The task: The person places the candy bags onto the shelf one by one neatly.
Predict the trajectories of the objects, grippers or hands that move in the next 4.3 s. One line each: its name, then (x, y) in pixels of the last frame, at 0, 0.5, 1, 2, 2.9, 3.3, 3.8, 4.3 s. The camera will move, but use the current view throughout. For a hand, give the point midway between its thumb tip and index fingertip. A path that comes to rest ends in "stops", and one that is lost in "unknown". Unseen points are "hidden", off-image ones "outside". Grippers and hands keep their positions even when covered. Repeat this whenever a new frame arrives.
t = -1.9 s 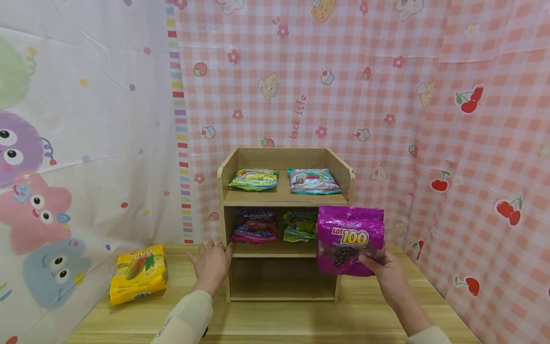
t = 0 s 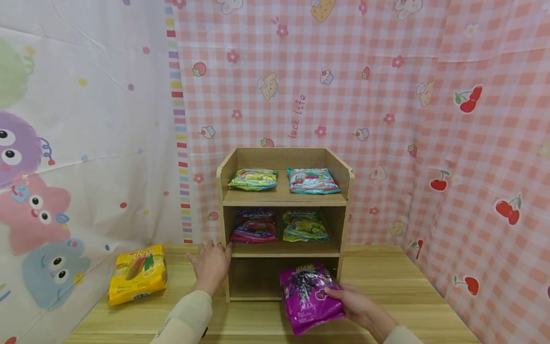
purple grape candy bag: (310, 298) (307, 286) (308, 286) (307, 286) (307, 283) stops
right hand: (318, 285) (316, 276) (318, 284) (303, 297) (310, 289) (311, 285) (302, 293) (298, 299)

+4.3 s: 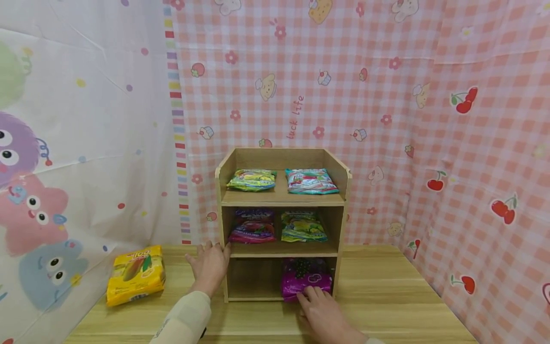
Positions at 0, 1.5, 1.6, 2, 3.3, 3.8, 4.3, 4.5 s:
right hand: (296, 299) (295, 292) (295, 291) (295, 291) (311, 268) (332, 244) stops

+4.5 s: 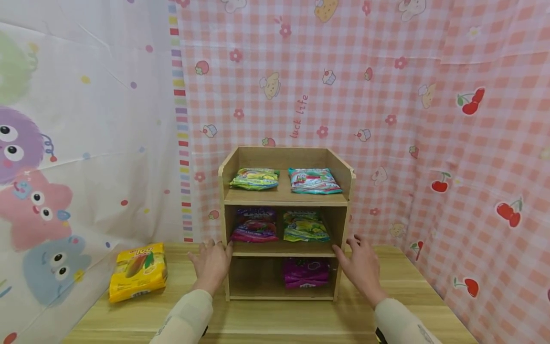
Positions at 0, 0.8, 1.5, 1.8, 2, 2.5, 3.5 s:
left hand: (229, 243) (229, 242) (228, 242) (224, 253) (220, 258) (191, 264) unknown

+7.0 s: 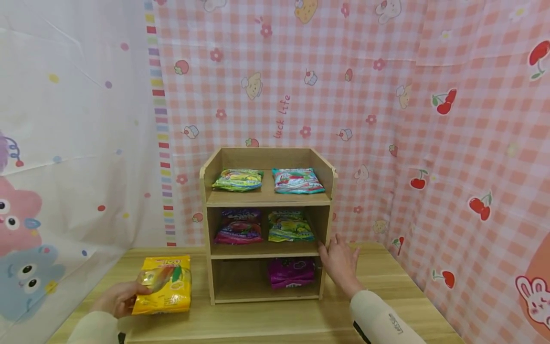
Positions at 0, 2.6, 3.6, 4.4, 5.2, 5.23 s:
yellow mango candy bag: (163, 285) (189, 267) (220, 297) (229, 301) (239, 287) (239, 287)
left hand: (155, 289) (178, 261) (209, 283) (216, 288) (227, 278) (227, 278)

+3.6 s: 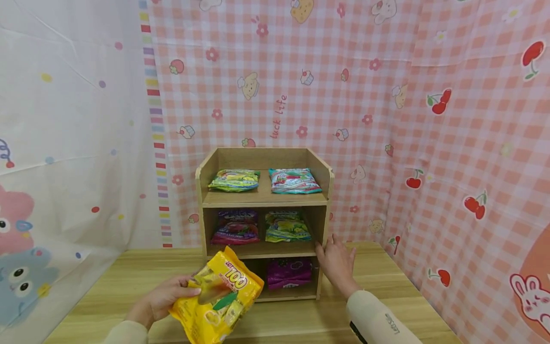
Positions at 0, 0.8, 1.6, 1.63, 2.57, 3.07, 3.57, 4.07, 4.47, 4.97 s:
yellow mango candy bag: (217, 298) (225, 303) (236, 288) stops
left hand: (205, 284) (213, 289) (224, 279) (224, 279) unknown

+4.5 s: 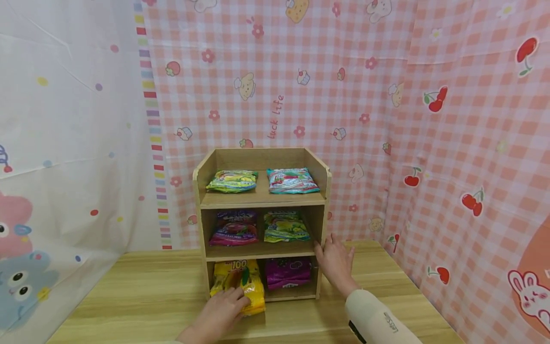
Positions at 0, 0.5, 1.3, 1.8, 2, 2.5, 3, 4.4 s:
yellow mango candy bag: (238, 288) (238, 286) (238, 281) (238, 282) (239, 282) (238, 282) (238, 282) (239, 276)
left hand: (248, 303) (247, 297) (244, 290) (241, 294) (241, 295) (240, 296) (242, 300) (243, 290)

